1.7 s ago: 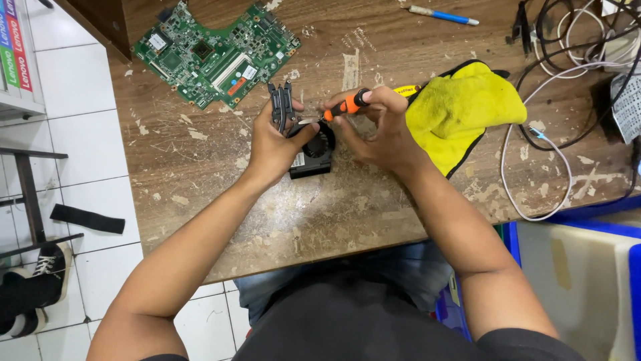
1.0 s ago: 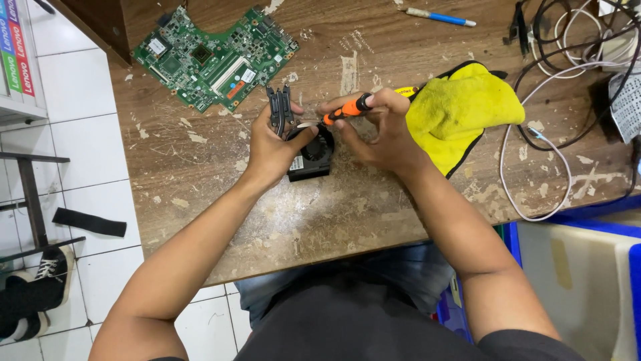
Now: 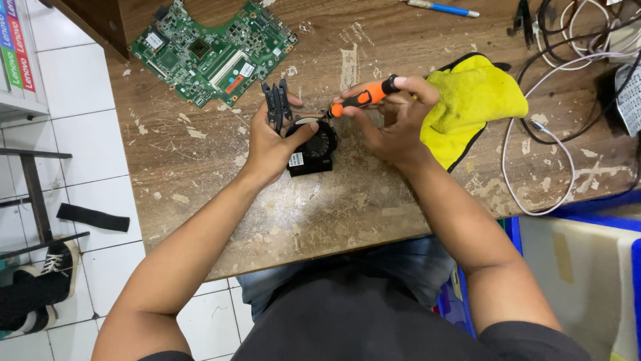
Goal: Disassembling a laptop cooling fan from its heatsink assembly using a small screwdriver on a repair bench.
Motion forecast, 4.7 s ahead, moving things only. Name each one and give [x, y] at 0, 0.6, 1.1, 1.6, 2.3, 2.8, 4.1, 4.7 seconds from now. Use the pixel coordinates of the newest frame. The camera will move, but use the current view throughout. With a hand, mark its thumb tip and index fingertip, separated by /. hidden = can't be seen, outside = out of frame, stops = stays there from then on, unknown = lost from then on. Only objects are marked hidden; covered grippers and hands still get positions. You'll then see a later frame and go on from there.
orange and black screwdriver: [365, 96] [366, 96] [359, 99] [351, 100] [345, 100] stops
right hand: [351, 111]/[398, 86] [351, 109]/[398, 86] [347, 110]/[394, 80] [337, 114]/[375, 87] [330, 118]/[361, 93] [320, 123]/[349, 99] [324, 117]/[355, 87] [328, 117]/[362, 87]

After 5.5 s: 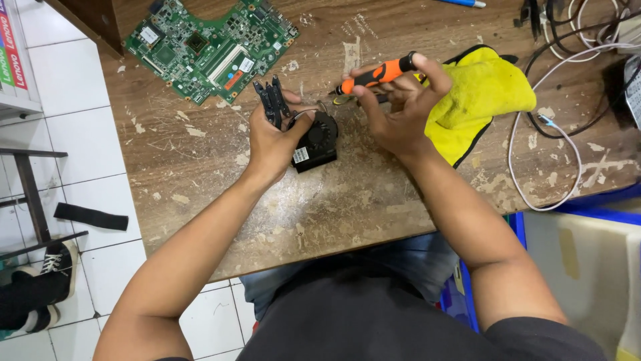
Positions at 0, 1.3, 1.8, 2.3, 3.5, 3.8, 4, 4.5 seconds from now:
orange and black screwdriver: [376, 76] [367, 70] [366, 72] [366, 76] [369, 73] [352, 88] [345, 91] [337, 91]
left hand: [311, 114]/[299, 101] [320, 119]/[318, 109] [319, 119]/[319, 112] [315, 113]/[317, 109] [293, 105]/[306, 88] [301, 125]/[303, 82] stops
right hand: [357, 89]/[405, 66] [354, 78]/[398, 49] [352, 79]/[397, 52] [350, 87]/[399, 60] [353, 88]/[402, 55] [337, 109]/[375, 62] [332, 111]/[367, 69] [327, 109]/[358, 72]

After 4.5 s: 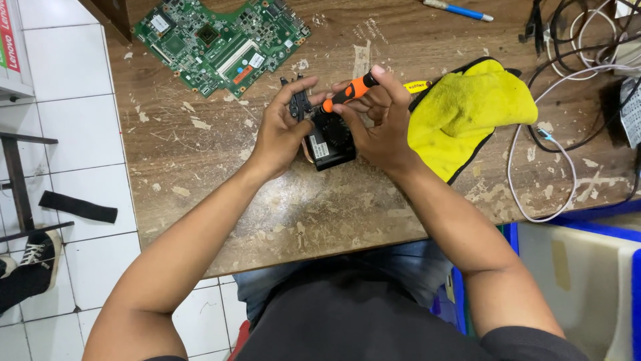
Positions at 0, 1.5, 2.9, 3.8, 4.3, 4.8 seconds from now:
orange and black screwdriver: [351, 91] [337, 102] [331, 102] [334, 99] [362, 87] [379, 66]
left hand: [313, 125]/[316, 81] [310, 129]/[317, 76] [314, 128]/[312, 70] [313, 129]/[314, 73] [313, 126]/[316, 78] [298, 115]/[300, 83]
right hand: [338, 109]/[374, 73] [330, 116]/[358, 85] [312, 118]/[339, 83] [316, 116]/[342, 82] [343, 102]/[392, 66] [368, 74]/[402, 57]

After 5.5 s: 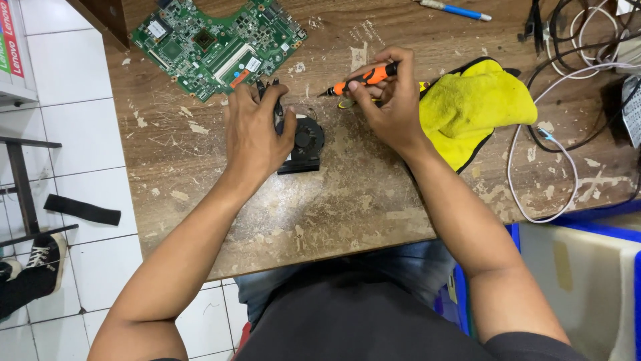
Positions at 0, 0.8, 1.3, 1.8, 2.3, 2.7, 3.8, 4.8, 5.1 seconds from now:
left hand: [290, 109]/[283, 89] [315, 118]/[305, 109] [313, 117]/[308, 108] [314, 119]/[311, 109] [313, 118]/[308, 110] [311, 116]/[307, 111] [306, 113]/[305, 102] [301, 109]/[302, 106] [302, 110]/[302, 101]
right hand: [354, 85]/[375, 65] [355, 90]/[378, 66] [358, 89]/[380, 67] [353, 93]/[376, 72] [358, 92]/[379, 71] [357, 93]/[380, 72] [355, 93]/[377, 75] stops

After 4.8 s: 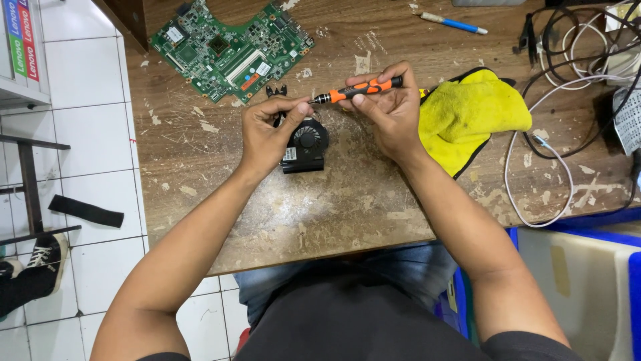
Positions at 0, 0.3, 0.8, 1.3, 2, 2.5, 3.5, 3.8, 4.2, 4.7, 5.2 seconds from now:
orange and black screwdriver: [359, 90] [358, 90] [361, 91] [356, 93] [357, 92] [368, 84] [371, 84] [375, 82] [374, 89] [361, 98] [353, 99]
black laptop cooling fan with heatsink: [304, 144] [304, 144] [304, 144] [304, 144] [304, 144] [306, 146] [294, 156] [301, 130] [317, 133] stops
left hand: [307, 109]/[308, 107] [308, 110]/[309, 102] [314, 116]/[314, 106] [308, 110]/[307, 102] [312, 113]/[309, 104] [326, 171]/[322, 114] [313, 156]/[284, 135] [303, 120]/[286, 124] [308, 121]/[306, 111] [311, 120]/[314, 124] [312, 120]/[313, 129]
right hand: [356, 98]/[380, 83] [357, 96]/[377, 81] [359, 92]/[370, 82] [356, 100]/[377, 85] [356, 96]/[372, 82] [369, 87]/[383, 73] [374, 83]/[388, 71] [378, 80]/[395, 58] [366, 92]/[402, 52] [351, 108]/[387, 76] [344, 111]/[380, 80]

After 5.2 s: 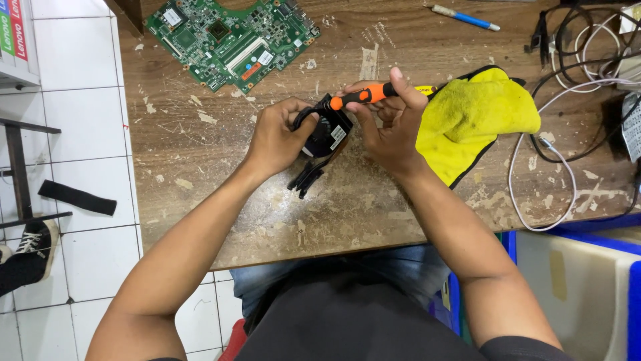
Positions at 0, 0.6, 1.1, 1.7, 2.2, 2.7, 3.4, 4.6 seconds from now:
orange and black screwdriver: [363, 96] [348, 108] [347, 108] [346, 105] [342, 106] [351, 100] [349, 101] [344, 102]
left hand: [316, 115]/[317, 124] [316, 122]/[322, 115] [317, 120]/[322, 113] [319, 120]/[324, 112] [319, 119]/[324, 111] [319, 118]/[324, 110] [320, 121]/[323, 114] [321, 120]/[327, 115]
right hand: [352, 107]/[393, 77] [342, 116]/[364, 90] [335, 116]/[363, 89] [330, 116]/[359, 88] [331, 118]/[352, 89] [337, 113]/[371, 78] [332, 113]/[364, 76] [325, 117]/[355, 87]

